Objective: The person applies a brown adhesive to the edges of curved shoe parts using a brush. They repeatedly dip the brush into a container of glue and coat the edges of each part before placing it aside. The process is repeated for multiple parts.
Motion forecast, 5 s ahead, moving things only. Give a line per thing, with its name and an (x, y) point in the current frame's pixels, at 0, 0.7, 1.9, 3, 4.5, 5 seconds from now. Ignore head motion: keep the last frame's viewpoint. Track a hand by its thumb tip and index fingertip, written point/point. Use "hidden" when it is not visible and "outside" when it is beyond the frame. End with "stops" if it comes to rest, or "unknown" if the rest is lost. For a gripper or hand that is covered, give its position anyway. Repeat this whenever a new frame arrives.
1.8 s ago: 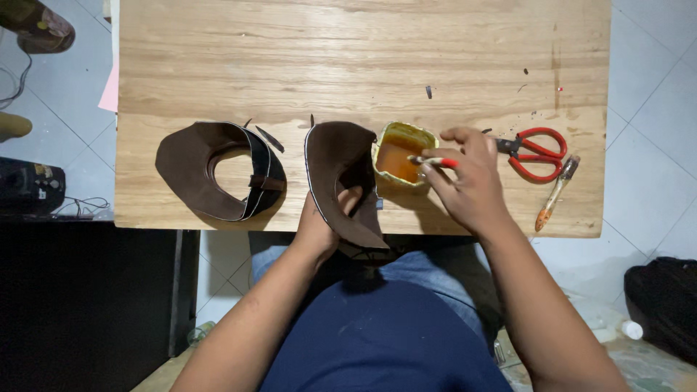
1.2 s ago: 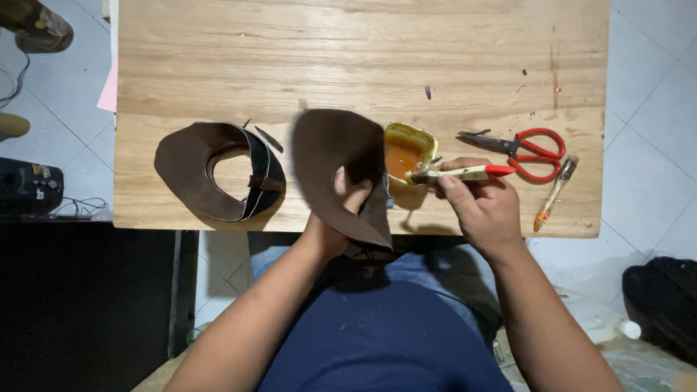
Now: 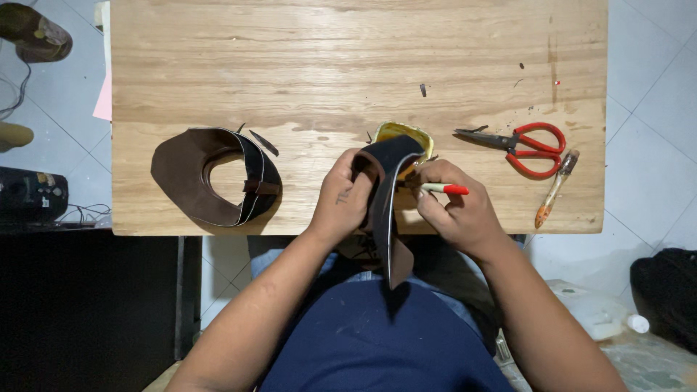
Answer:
black and brown leather shoe upper: (384, 201) (355, 206) (390, 206) (374, 219) (377, 222) (360, 230)
glue brush with red-tipped cream handle: (438, 188) (442, 174) (447, 193) (435, 182) (449, 189) (441, 192)
left hand: (373, 169)/(379, 159) (376, 178)/(384, 161) (377, 175)/(373, 152) (369, 179)/(375, 172) (379, 196)/(366, 161) (376, 197)/(370, 170)
right hand: (422, 196)/(422, 183) (427, 179)/(430, 166) (424, 195)/(422, 185) (420, 183)/(425, 168) (430, 191)/(429, 180) (425, 194)/(423, 183)

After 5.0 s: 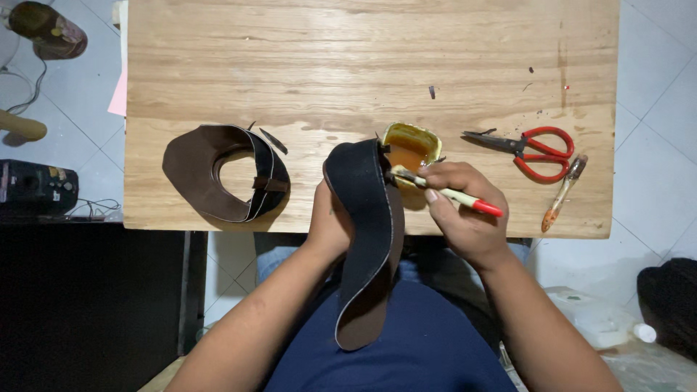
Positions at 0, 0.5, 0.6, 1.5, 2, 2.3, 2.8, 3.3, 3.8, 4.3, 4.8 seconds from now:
black and brown leather shoe upper: (367, 229) (377, 233) (369, 229) (354, 186) (375, 188) (364, 182) (366, 185) (355, 200) (370, 203) (368, 202) (366, 183)
glue brush with red-tipped cream handle: (449, 193) (447, 184) (449, 170) (470, 167) (454, 155) (451, 173) (447, 180) (460, 180) (448, 179) (469, 186) (470, 186)
left hand: (383, 196)/(379, 170) (387, 201)/(373, 161) (386, 216)/(369, 170) (361, 172)/(370, 165) (379, 170)/(388, 162) (380, 162)/(383, 155) (379, 164)/(381, 152) (376, 178)/(376, 154) (379, 176)/(378, 155) (373, 198)/(378, 181) (376, 181)/(384, 169)
right hand: (433, 195)/(431, 184) (430, 187)/(428, 173) (434, 176)/(435, 161) (454, 170)/(449, 166) (431, 160)/(433, 152) (431, 174)/(435, 167) (428, 184)/(430, 175) (440, 184)/(439, 170) (432, 183)/(430, 171) (451, 186)/(450, 177) (449, 185)/(451, 177)

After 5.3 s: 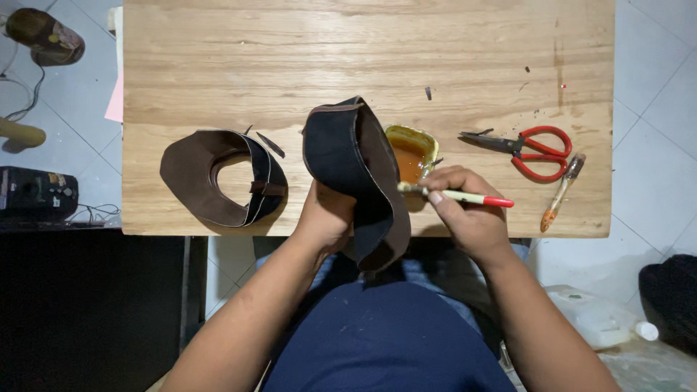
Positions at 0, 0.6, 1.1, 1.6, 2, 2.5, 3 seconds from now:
black and brown leather shoe upper: (359, 180) (316, 207) (297, 172) (325, 181) (347, 186) (340, 180) (330, 175)
glue brush with red-tipped cream handle: (455, 195) (423, 159) (466, 183) (474, 177) (461, 175) (461, 181) (471, 176)
left hand: (364, 178)/(371, 167) (313, 171)/(308, 146) (292, 144)/(304, 157) (352, 183)/(364, 196) (374, 195)/(381, 205) (373, 188)/(363, 212) (361, 180)/(360, 199)
right hand: (436, 199)/(435, 193) (410, 165)/(415, 155) (446, 186)/(449, 171) (457, 182)/(456, 173) (444, 175)/(443, 168) (440, 185)/(444, 178) (449, 183)/(454, 174)

